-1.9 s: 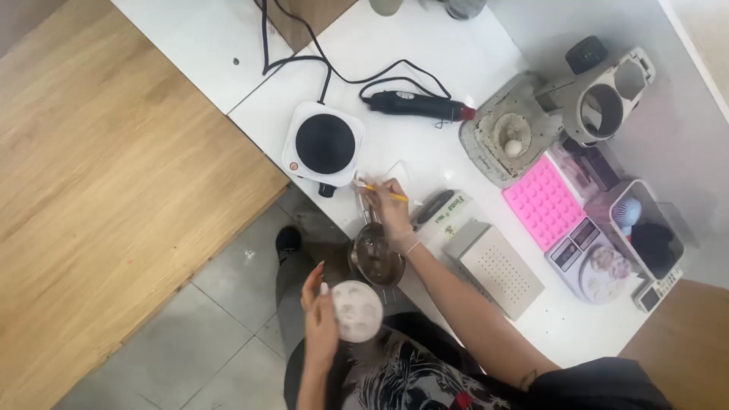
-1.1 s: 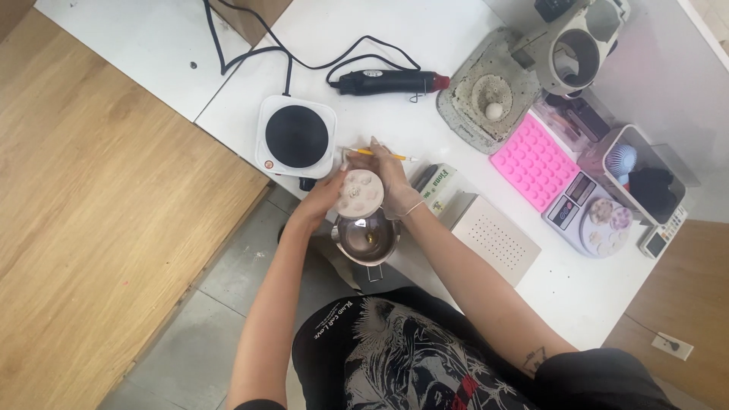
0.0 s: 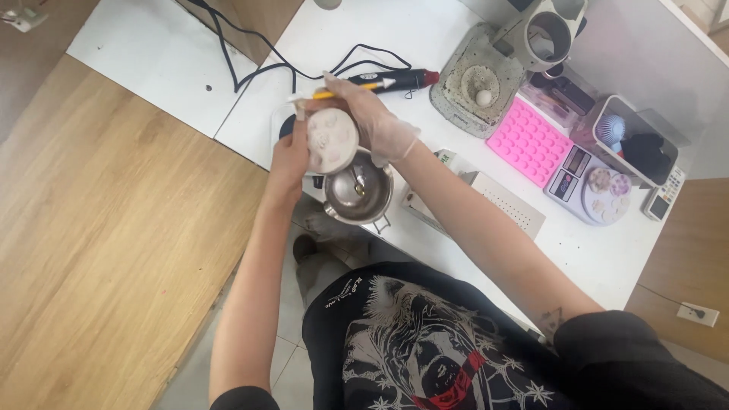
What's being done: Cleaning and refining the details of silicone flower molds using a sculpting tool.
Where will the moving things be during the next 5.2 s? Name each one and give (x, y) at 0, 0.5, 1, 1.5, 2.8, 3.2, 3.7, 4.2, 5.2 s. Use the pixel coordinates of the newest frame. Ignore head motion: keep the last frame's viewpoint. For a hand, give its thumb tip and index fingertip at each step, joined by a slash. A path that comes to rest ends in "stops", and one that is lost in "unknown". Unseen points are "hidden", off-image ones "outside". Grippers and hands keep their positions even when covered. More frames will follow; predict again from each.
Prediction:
round white silicone flower mold: (330, 140) (287, 134) (275, 137) (271, 109) (338, 225) (340, 222) (345, 224) (341, 224) (338, 241)
yellow sculpting tool with white tips: (344, 90) (266, 82) (262, 71) (414, 178) (400, 176) (408, 179) (389, 198) (426, 206) (481, 192)
steel melting pot with gold spoon: (358, 189) (332, 158) (326, 154) (348, 130) (339, 138) (338, 134) (342, 136) (334, 138) (346, 154)
left hand: (301, 120)/(321, 135) (251, 125)/(277, 126) (240, 132)/(263, 125) (233, 92)/(248, 100) (314, 203)/(328, 217) (316, 198)/(332, 211) (320, 201)/(335, 211) (317, 202)/(331, 211) (303, 226)/(315, 221)
right hand: (328, 76)/(311, 98) (244, 73)/(248, 91) (230, 67)/(244, 83) (397, 166)/(396, 174) (385, 165)/(388, 178) (395, 168)/(396, 181) (376, 189)/(379, 182) (405, 189)/(411, 186) (470, 175)/(462, 175)

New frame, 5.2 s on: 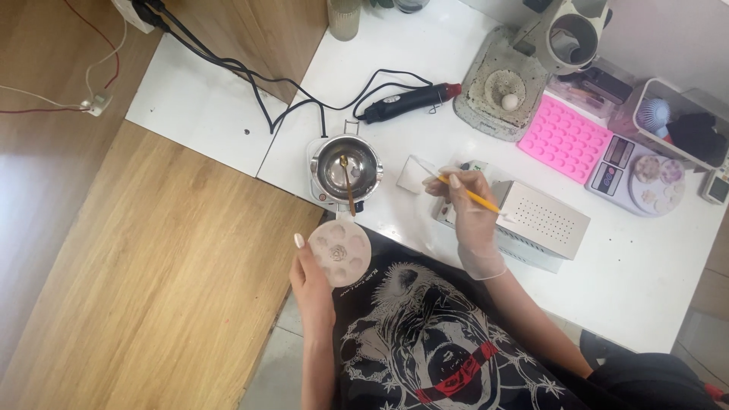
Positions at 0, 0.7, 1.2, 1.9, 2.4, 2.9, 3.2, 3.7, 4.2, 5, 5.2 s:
round white silicone flower mold: (339, 253) (462, 231) (506, 221) (507, 216) (510, 227) (499, 234) (490, 225) (481, 224) (492, 225) (477, 231) (466, 234)
yellow sculpting tool with white tips: (467, 194) (681, 248) (711, 307) (671, 330) (659, 337) (682, 300) (689, 288) (686, 301) (660, 323) (667, 294) (664, 297)
left hand: (303, 243)/(319, 236) (393, 206)/(421, 203) (450, 192)/(480, 189) (443, 206)/(476, 196) (444, 230)/(475, 214) (433, 235)/(458, 208) (427, 231)/(443, 198) (423, 233)/(434, 198) (434, 234)/(449, 198) (422, 244)/(432, 206) (405, 249)/(412, 214)
right hand: (453, 178)/(447, 179) (682, 234)/(631, 231) (658, 289)/(627, 263) (591, 292)/(547, 261) (574, 302)/(548, 271) (626, 280)/(569, 255) (638, 261)/(580, 250) (636, 271)/(574, 252) (593, 287)/(560, 264) (607, 254)/(585, 250) (607, 261)/(590, 253)

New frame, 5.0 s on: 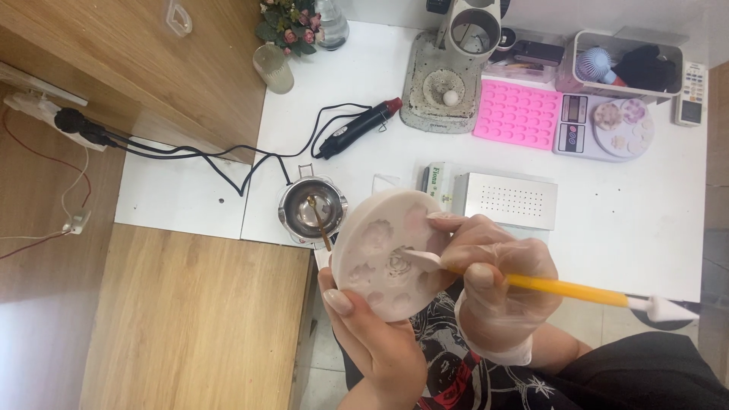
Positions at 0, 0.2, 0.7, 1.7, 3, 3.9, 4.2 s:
round white silicone flower mold: (393, 256) (392, 258) (368, 254) (336, 282) (354, 274) stops
yellow sculpting tool with white tips: (550, 286) (548, 290) (497, 231) (382, 217) (375, 220) (361, 241) (362, 247)
left hand: (332, 288)/(354, 241) (327, 293)/(344, 250) (312, 286)/(331, 245) (307, 272)/(329, 264) (326, 264)/(345, 259) stops
right hand: (485, 261)/(478, 256) (486, 267)/(483, 259) (464, 232)/(463, 235) (361, 219)/(362, 217) (352, 216)/(359, 224) (341, 235)/(346, 234) (342, 241)/(345, 238)

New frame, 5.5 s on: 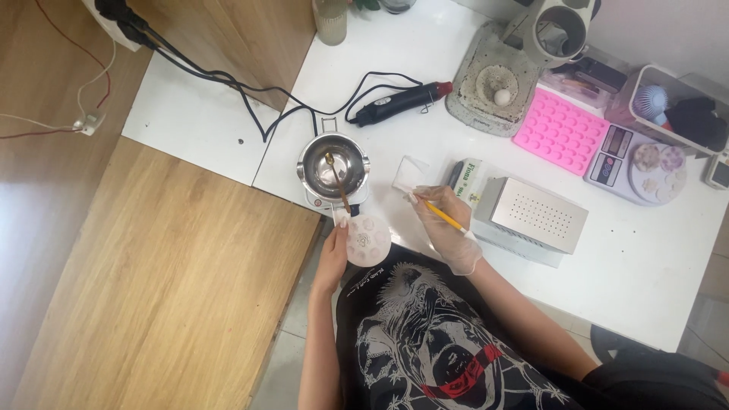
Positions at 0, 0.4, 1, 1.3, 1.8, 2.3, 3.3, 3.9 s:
round white silicone flower mold: (367, 240) (354, 241) (571, 196) (627, 193) (627, 193) (614, 184) (604, 183) (596, 183)
yellow sculpting tool with white tips: (439, 212) (492, 194) outside outside (640, 330) (710, 313) (703, 309) (723, 285)
left hand: (342, 226)/(350, 225) (322, 226)/(338, 221) (515, 166)/(527, 182) (576, 163)/(580, 182) (599, 191)/(577, 204) (588, 193)/(572, 197) (563, 183)/(567, 168) (563, 196)/(557, 176)
right hand: (413, 201)/(423, 198) (463, 176)/(463, 172) (665, 260)/(670, 243) (694, 267)/(670, 265) (624, 258)/(591, 267) (647, 241)/(650, 241) (637, 252)/(627, 232) (652, 226)/(643, 233)

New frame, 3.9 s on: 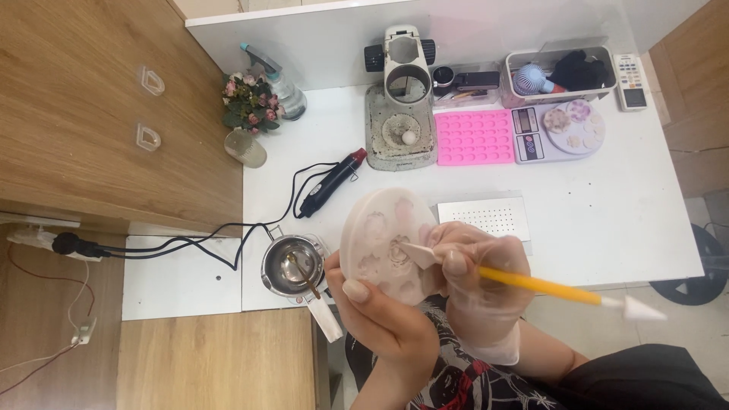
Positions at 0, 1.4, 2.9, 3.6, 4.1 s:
round white silicone flower mold: (391, 245) (337, 317) (343, 301) stops
yellow sculpting tool with white tips: (530, 282) (349, 258) (348, 270) (347, 257) (339, 275)
left hand: (351, 279)/(371, 246) (309, 309)/(329, 299) (313, 299)/(333, 289) stops
right hand: (452, 258)/(462, 259) (327, 263)/(332, 260) (327, 272)/(333, 269) (326, 258)/(337, 265) (319, 279)/(323, 273)

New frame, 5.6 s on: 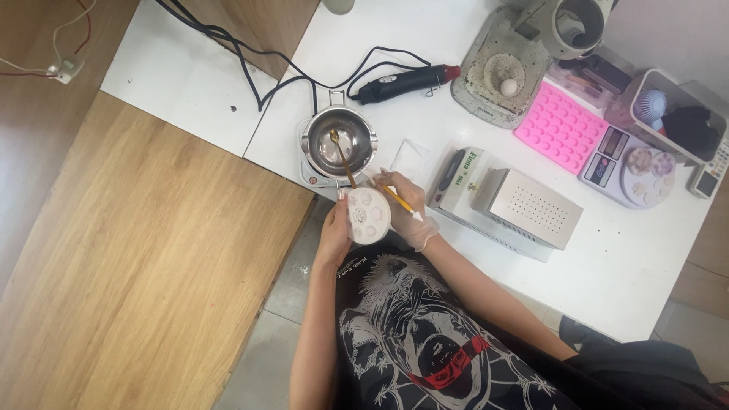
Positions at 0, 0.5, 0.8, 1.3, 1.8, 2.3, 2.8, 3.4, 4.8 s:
round white silicone flower mold: (368, 215) (361, 220) (358, 224) (362, 224) (345, 219) (497, 197) (531, 217) (535, 210) (532, 207)
yellow sculpting tool with white tips: (396, 197) (443, 178) (464, 172) (475, 175) (503, 177) (656, 296) (719, 303) (703, 290) (690, 263)
left hand: (341, 198)/(359, 197) (337, 200)/(354, 203) (334, 206)/(349, 211) (337, 207)/(349, 208) (305, 203)/(330, 205) (441, 164)/(457, 184) (475, 174)/(502, 169) (483, 185)/(494, 170) (503, 165)/(492, 154)
right hand: (372, 186)/(379, 181) (418, 164)/(417, 179) (438, 157)/(435, 175) (448, 156)/(448, 173) (478, 163)/(478, 176) (573, 255)/(574, 241) (624, 249)/(637, 260) (615, 234)/(629, 253) (601, 227)/(604, 228)

